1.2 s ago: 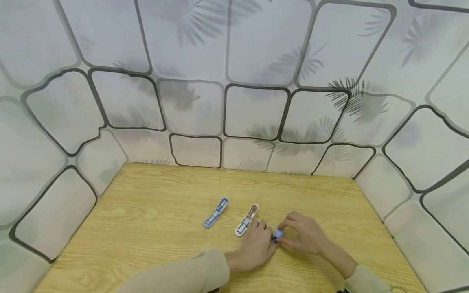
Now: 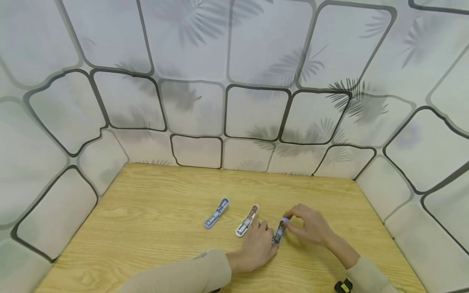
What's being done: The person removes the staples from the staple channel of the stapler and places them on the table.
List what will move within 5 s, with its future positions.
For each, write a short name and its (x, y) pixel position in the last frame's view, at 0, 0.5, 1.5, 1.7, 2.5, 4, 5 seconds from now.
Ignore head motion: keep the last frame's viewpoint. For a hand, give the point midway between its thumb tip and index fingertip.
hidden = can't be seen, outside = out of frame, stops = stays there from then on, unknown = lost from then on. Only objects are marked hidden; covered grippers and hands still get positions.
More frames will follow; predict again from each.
small strip of metal staples: hidden hidden hidden hidden hidden (291, 245) (287, 261)
right hand: (285, 220) (289, 215) (289, 218) (287, 221) (279, 235) (292, 244) (287, 256)

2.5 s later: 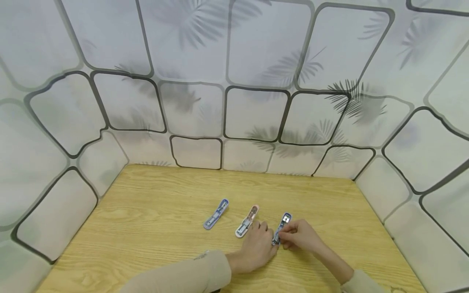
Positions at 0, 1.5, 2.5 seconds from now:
small strip of metal staples: hidden (291, 245) (286, 261)
right hand: (278, 236) (291, 244) (286, 256)

